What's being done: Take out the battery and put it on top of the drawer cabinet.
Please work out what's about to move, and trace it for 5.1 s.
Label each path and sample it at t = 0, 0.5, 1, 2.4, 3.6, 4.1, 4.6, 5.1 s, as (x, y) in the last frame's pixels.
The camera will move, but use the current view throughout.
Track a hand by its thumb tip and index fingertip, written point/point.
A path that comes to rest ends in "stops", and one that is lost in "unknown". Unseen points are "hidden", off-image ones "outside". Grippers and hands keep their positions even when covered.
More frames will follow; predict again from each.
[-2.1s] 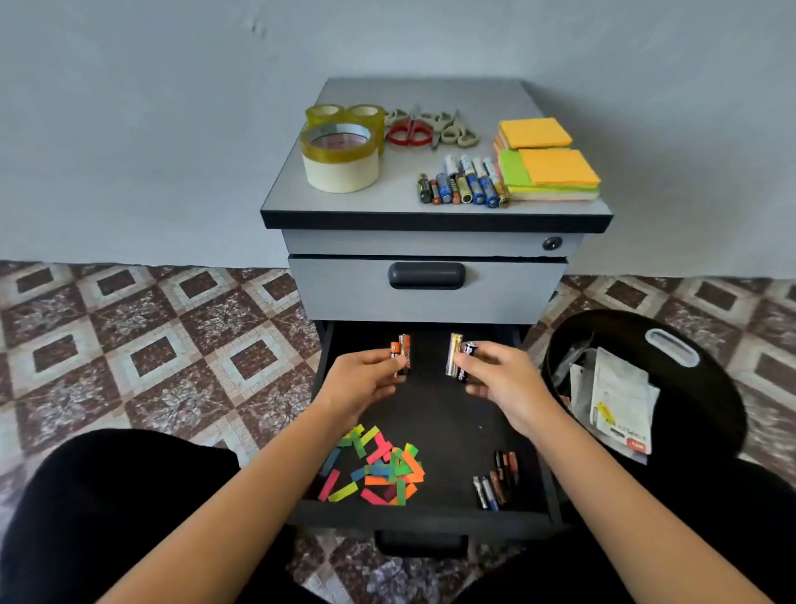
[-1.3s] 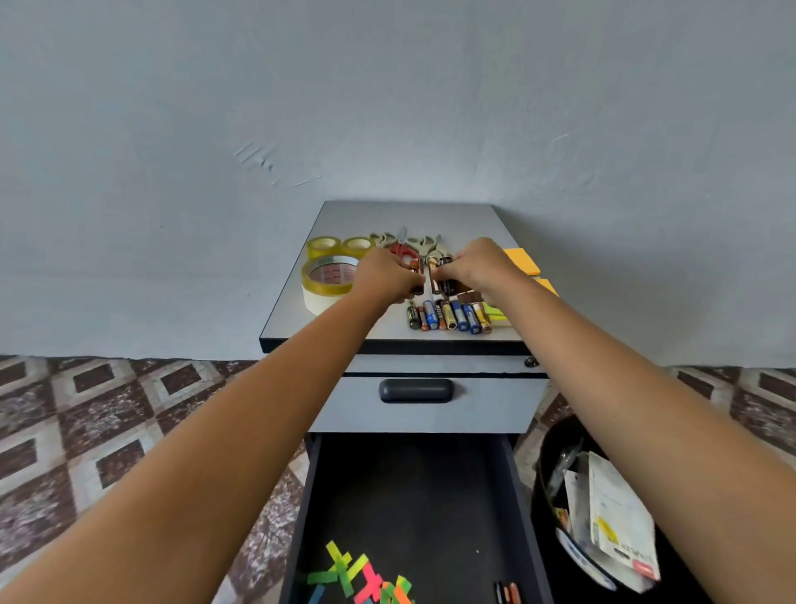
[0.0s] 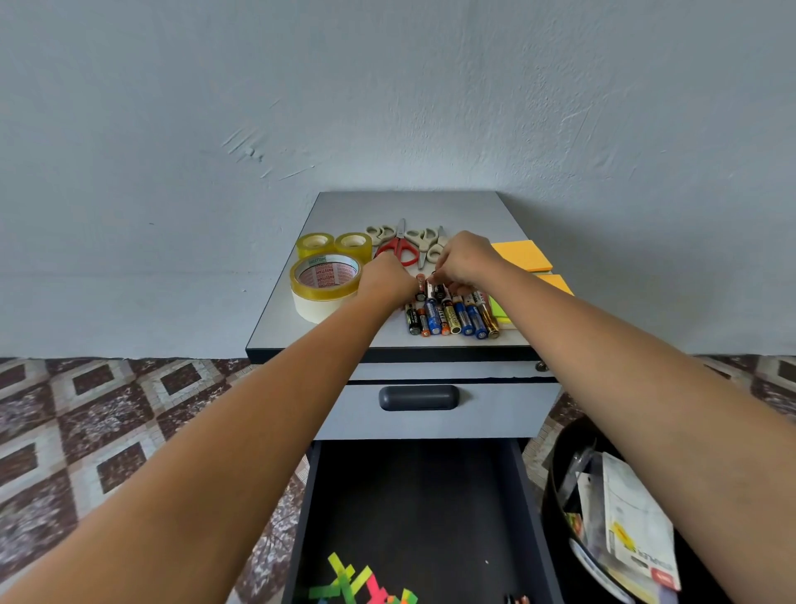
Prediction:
pair of silver and orange-black batteries: outside outside outside outside outside outside (429, 592) outside
pair of blue and copper-black batteries: outside outside outside outside outside outside outside (506, 576)
left hand: (412, 282)/(406, 286) (399, 284)/(402, 286) (399, 281)/(407, 282) outside/(450, 576) outside outside (425, 597)/(426, 586) outside
right hand: (424, 278)/(439, 265) (419, 283)/(437, 268) (437, 267)/(440, 264) outside/(463, 572) (498, 567)/(486, 564) (497, 576)/(488, 571) outside (493, 567)/(505, 572)

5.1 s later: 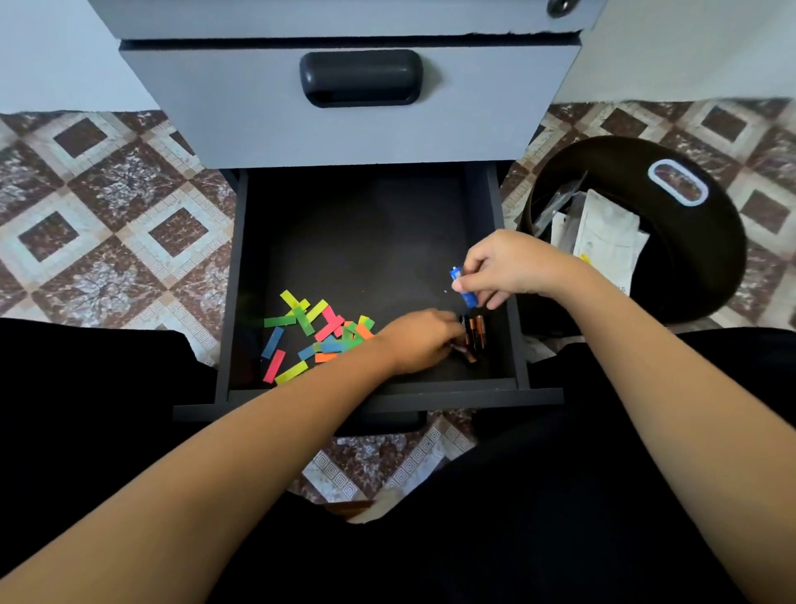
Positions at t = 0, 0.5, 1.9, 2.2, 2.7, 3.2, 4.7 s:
pair of silver and orange-black batteries: (463, 350) (464, 360) (365, 286) (368, 251) outside outside outside
pair of blue and copper-black batteries: (464, 286) (465, 298) (426, 297) (424, 245) outside outside outside
left hand: (448, 342)/(455, 338) (441, 363)/(442, 364) (368, 287)/(371, 286) (369, 250)/(373, 250) outside outside outside
right hand: (451, 286)/(463, 290) (452, 297)/(462, 302) (414, 294)/(414, 294) (417, 234)/(411, 228) outside outside outside

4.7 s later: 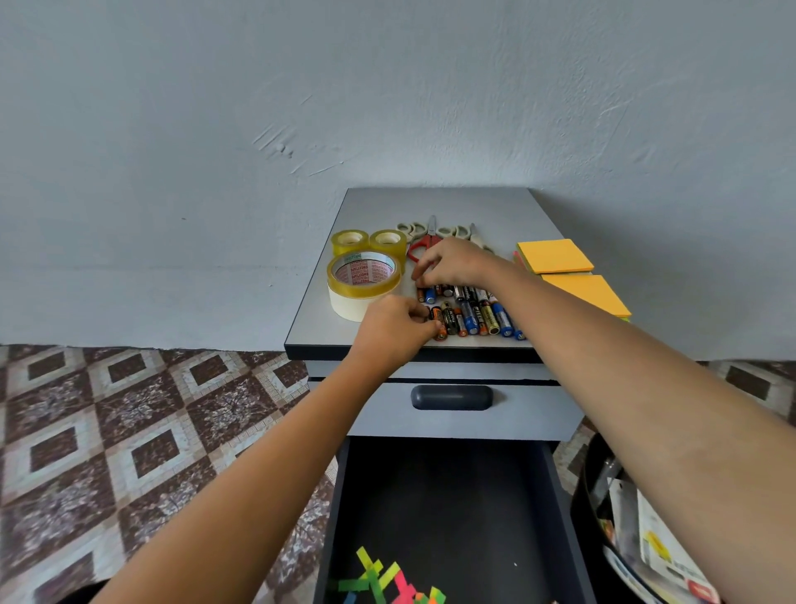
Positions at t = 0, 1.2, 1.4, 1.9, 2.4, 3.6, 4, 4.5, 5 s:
black battery with copper end: outside outside outside outside outside outside outside (468, 549) (485, 463)
orange and black battery: outside outside outside outside outside outside outside (499, 540) (507, 452)
left hand: (439, 316)/(428, 310) (480, 427)/(482, 400) (496, 501)/(499, 474) (530, 599)/(529, 581) outside/(538, 589) outside outside (459, 526)/(464, 521) (479, 444)/(483, 448)
right hand: (417, 286)/(408, 277) (507, 403)/(492, 381) (529, 494)/(513, 471) (555, 594)/(541, 567) (559, 572)/(543, 546) outside/(525, 578) outside (496, 528)/(492, 524) (501, 435)/(494, 434)

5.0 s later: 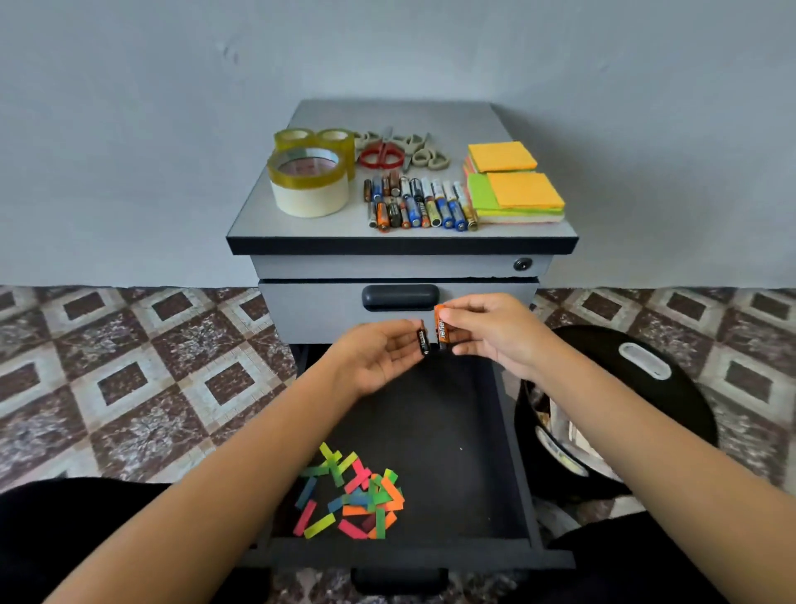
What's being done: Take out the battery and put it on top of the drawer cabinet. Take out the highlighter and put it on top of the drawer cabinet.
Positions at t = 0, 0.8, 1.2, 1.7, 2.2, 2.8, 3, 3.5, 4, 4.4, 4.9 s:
black battery with copper end: (423, 340) (416, 197) (427, 200) (426, 200) (426, 200) (426, 200) (426, 200) hidden hidden hidden hidden
orange and black battery: (442, 326) (450, 188) (442, 197) (438, 194) (438, 194) (438, 194) (438, 194) hidden hidden hidden hidden
bunch of orange highlighter strips: (381, 503) (381, 503) (381, 503) (381, 503) (381, 503) (381, 503) (381, 503) (386, 493) (400, 480) (397, 480) (387, 499)
left hand: (419, 326)/(422, 327) (426, 184)/(412, 191) (425, 186)/(416, 187) (415, 170)/(421, 175) (385, 279)/(391, 270) (345, 468)/(346, 453) (341, 486)/(344, 472) (352, 485)/(354, 479) (361, 486)/(364, 473) (353, 460)/(355, 456) (371, 492)/(372, 485)
right hand: (438, 315)/(432, 315) (438, 176)/(448, 180) (430, 185)/(441, 188) (436, 169)/(440, 170) (407, 264)/(400, 253) (386, 466)/(383, 453) (392, 493)/(391, 484) (393, 489)/(399, 483) (406, 479)/(404, 476) (404, 470)/(399, 466) (396, 501)/(390, 489)

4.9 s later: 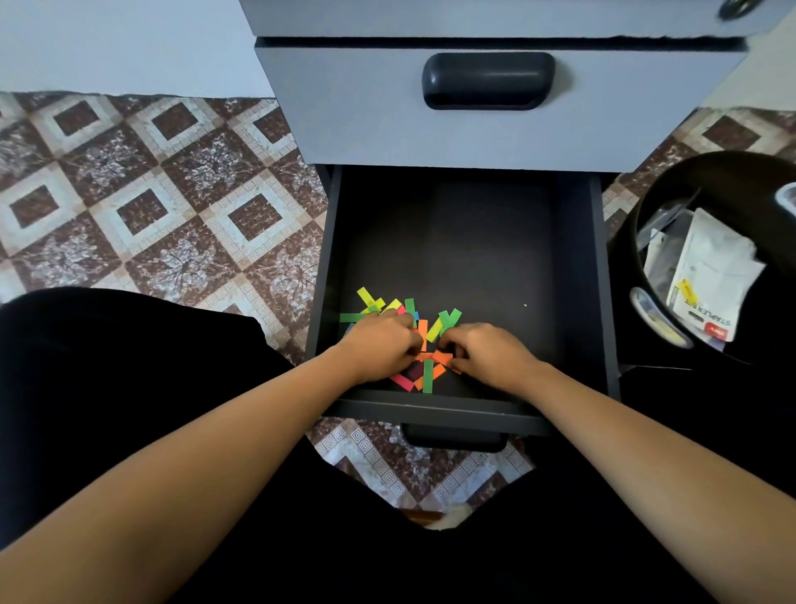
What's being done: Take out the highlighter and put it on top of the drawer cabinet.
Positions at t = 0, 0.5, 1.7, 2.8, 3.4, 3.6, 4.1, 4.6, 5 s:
bunch of orange highlighter strips: (435, 354) (433, 348) (419, 330) (413, 312) (418, 314) (417, 313) (418, 317) (416, 314) (414, 322)
left hand: (418, 347)/(418, 338) (407, 338)/(405, 332) (401, 334)/(393, 324) (393, 311)/(398, 310) (410, 311)/(417, 312) (411, 311)/(419, 309) (409, 315)/(419, 313) (412, 311)/(414, 311) (417, 317)/(420, 320)
right hand: (446, 357)/(439, 344) (454, 355)/(449, 352) (438, 334)/(435, 335) (421, 316)/(418, 310) (419, 316)/(416, 320) (418, 314)/(414, 318) (423, 314)/(418, 311) (428, 306)/(425, 301) (422, 313)/(424, 316)

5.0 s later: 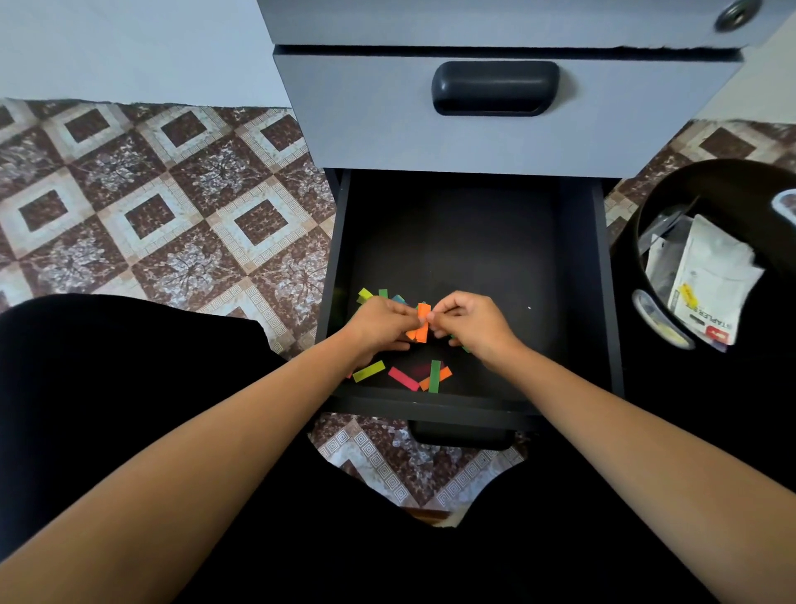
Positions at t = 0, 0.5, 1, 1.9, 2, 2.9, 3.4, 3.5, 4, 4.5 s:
bunch of orange highlighter strips: (420, 323) (399, 310) (407, 311) (436, 305) (437, 303) (429, 305) (437, 308) (439, 311) (440, 314) (444, 318)
left hand: (424, 318)/(426, 321) (398, 308)/(397, 305) (407, 308)/(410, 301) (435, 310)/(431, 303) (435, 309)/(433, 303) (426, 316)/(438, 311) (423, 297)/(428, 293) (427, 295)/(428, 295) (433, 316)/(435, 310) (438, 325)/(441, 313)
right hand: (428, 313)/(430, 316) (448, 379)/(447, 368) (473, 351)/(462, 354) (446, 304)/(447, 304) (448, 300)/(444, 302) (437, 312)/(428, 308) (450, 309)/(439, 302) (451, 310)/(440, 304) (451, 307)/(436, 305) (448, 322)/(443, 320)

